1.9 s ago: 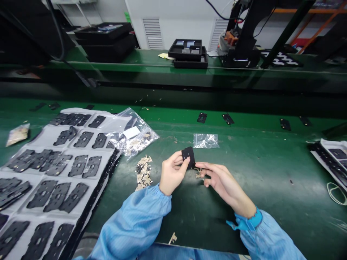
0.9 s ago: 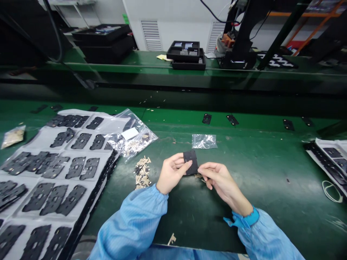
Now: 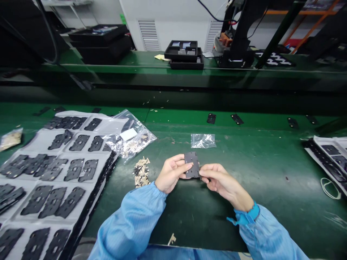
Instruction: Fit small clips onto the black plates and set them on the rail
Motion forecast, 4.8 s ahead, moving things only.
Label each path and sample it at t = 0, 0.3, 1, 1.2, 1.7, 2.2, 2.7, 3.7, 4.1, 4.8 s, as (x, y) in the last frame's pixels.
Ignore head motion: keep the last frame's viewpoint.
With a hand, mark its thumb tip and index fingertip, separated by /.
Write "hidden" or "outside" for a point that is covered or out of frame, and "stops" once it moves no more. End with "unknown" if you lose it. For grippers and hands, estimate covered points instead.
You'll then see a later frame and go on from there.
black plastic plate: (192, 165) (191, 165) (189, 163) (189, 163) (190, 163) (189, 168) (197, 170) (202, 118) (209, 120) (209, 120)
black plastic plate: (211, 118) (211, 118) (211, 118) (211, 118) (211, 118) (211, 118) (211, 118) (211, 118) (242, 117) (212, 154)
left hand: (193, 164)/(194, 159) (193, 164)/(192, 159) (191, 163)/(184, 164) (192, 164)/(185, 164) (192, 164)/(190, 161) (194, 167)/(196, 167) (194, 172)/(198, 171) (190, 164)/(193, 151) (186, 161)/(193, 155) (189, 157)/(194, 151)
right hand: (199, 172)/(201, 176) (200, 171)/(199, 171) (201, 166)/(199, 167) (201, 166)/(199, 167) (199, 168)/(198, 164) (199, 170)/(195, 171) (207, 172)/(197, 169) (206, 121)/(203, 118) (234, 120)/(238, 118) (210, 148)/(208, 146)

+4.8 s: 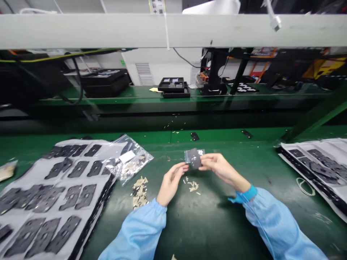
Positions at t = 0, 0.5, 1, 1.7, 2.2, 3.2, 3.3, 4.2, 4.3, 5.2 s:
black plastic plate: (195, 159) (113, 245) outside (185, 170) (183, 170) (184, 178) (184, 178) (183, 173) (183, 173) (184, 175)
left hand: (182, 169)/(186, 164) (158, 192)/(169, 188) (137, 231)/(145, 213) (196, 178)/(196, 182) (192, 179)/(193, 182) (191, 186)/(193, 187) (192, 185)/(193, 187) (193, 180)/(194, 182) stops
right hand: (199, 159)/(197, 159) outside/(172, 251) outside (198, 180)/(192, 177) (198, 179)/(195, 177) (197, 183)/(192, 183) (197, 181)/(194, 183) (197, 179)/(195, 181) (196, 179)/(196, 181) (199, 176)/(197, 178)

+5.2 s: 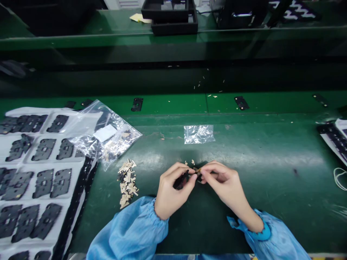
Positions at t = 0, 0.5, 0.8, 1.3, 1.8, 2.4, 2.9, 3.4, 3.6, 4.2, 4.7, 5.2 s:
black plastic plate: (181, 180) (178, 172) (183, 175) (186, 187) (178, 174) (177, 168) (183, 160) (184, 161) (183, 161) (188, 167) (190, 169) (191, 170)
small clip: (198, 172) (209, 163) (203, 167) (198, 172) (198, 169) (195, 172) (192, 166) (192, 166) (192, 167) (196, 169) (197, 174) (198, 176)
left hand: (193, 175)/(196, 173) (185, 169)/(190, 168) (188, 171)/(187, 173) (193, 180)/(199, 175) (193, 172)/(197, 170) (179, 164)/(179, 165) (182, 164)/(180, 155) (183, 165)/(181, 155) (183, 165)/(181, 156) (187, 169)/(186, 158) stops
right hand: (204, 172)/(202, 173) (211, 165)/(210, 166) (207, 168)/(205, 169) (200, 174)/(198, 175) (202, 171)/(199, 168) (202, 172)/(196, 173) (206, 171)/(198, 184) (206, 169)/(194, 168) (206, 168)/(194, 167) (202, 172)/(197, 172) (198, 174)/(198, 175) (200, 177)/(197, 175)

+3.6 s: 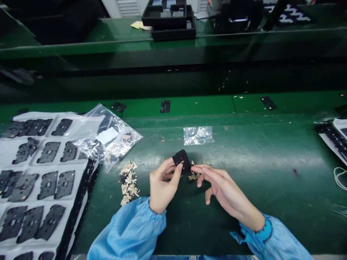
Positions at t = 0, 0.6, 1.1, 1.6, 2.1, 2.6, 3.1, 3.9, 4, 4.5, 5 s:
black plastic plate: (182, 162) (186, 166) (187, 168) (187, 169) (185, 168) (186, 176) (188, 176) (230, 104) (231, 104) (247, 103) (247, 103)
black plastic plate: (119, 107) (119, 107) (119, 107) (119, 107) (119, 107) (119, 107) (119, 107) (119, 107) (119, 107) (130, 104) (93, 125)
small clip: (191, 168) (195, 170) (196, 175) (197, 176) hidden hidden hidden hidden hidden hidden hidden
left hand: (182, 166)/(180, 157) (186, 169)/(185, 159) (187, 170)/(187, 162) (186, 171)/(186, 161) (183, 168)/(185, 162) (189, 177)/(193, 175) (191, 180)/(197, 178) (191, 179)/(197, 166) (190, 179)/(197, 168) (172, 174)/(178, 166) (141, 156)/(135, 142)
right hand: (205, 168)/(193, 167) (200, 173)/(196, 172) (197, 175)/(197, 176) (199, 177)/(196, 175) (198, 180)/(197, 172) (202, 180)/(192, 179) (209, 183)/(195, 175) (236, 109)/(231, 109) (231, 105)/(228, 104) (146, 111)/(149, 108) (157, 118)/(154, 120)

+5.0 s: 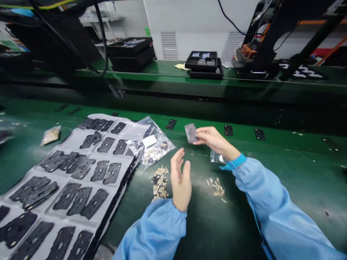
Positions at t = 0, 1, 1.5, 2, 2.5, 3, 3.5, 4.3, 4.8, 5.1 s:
black plastic plate: (191, 133) (163, 194) (157, 198) (150, 202) (132, 206) (137, 205) (137, 203) (206, 196) (227, 185) (217, 185)
small clip: hidden hidden hidden (158, 185) (155, 185) (157, 185) (161, 184) (214, 186) (227, 184) (222, 184)
left hand: (187, 161)/(183, 150) (167, 189)/(161, 189) unknown
right hand: (195, 135)/(191, 136) (240, 178)/(233, 177) (241, 179)/(234, 179) (158, 189)/(154, 182) (156, 186)/(155, 187) (157, 186)/(161, 183) (163, 184)/(162, 183) (218, 189)/(215, 186) (232, 186)/(230, 188) (228, 189)/(224, 192)

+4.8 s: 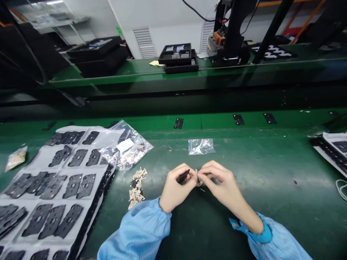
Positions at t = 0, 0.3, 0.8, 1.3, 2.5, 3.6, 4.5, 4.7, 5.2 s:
black plastic plate: (183, 176) (182, 180) (179, 176) (183, 179) (185, 182) (186, 188) (181, 176) (177, 175) (182, 165)
small clip: (197, 174) (195, 175) (202, 175) (197, 177) (196, 177) (197, 175) (198, 173) (200, 174) (190, 170)
left hand: (196, 176)/(197, 180) (193, 180)/(195, 184) (190, 177)/(192, 179) (193, 179)/(194, 182) (195, 180)/(198, 178) (193, 181)/(198, 176) (194, 176)/(196, 174) (182, 173)/(180, 170) (184, 166)/(183, 161)
right hand: (201, 175)/(199, 177) (200, 179)/(196, 182) (203, 172)/(201, 174) (203, 174)/(201, 177) (198, 178)/(195, 181) (200, 173)/(200, 176) (199, 174)/(200, 175) (201, 173)/(200, 175) (201, 173)/(193, 171)

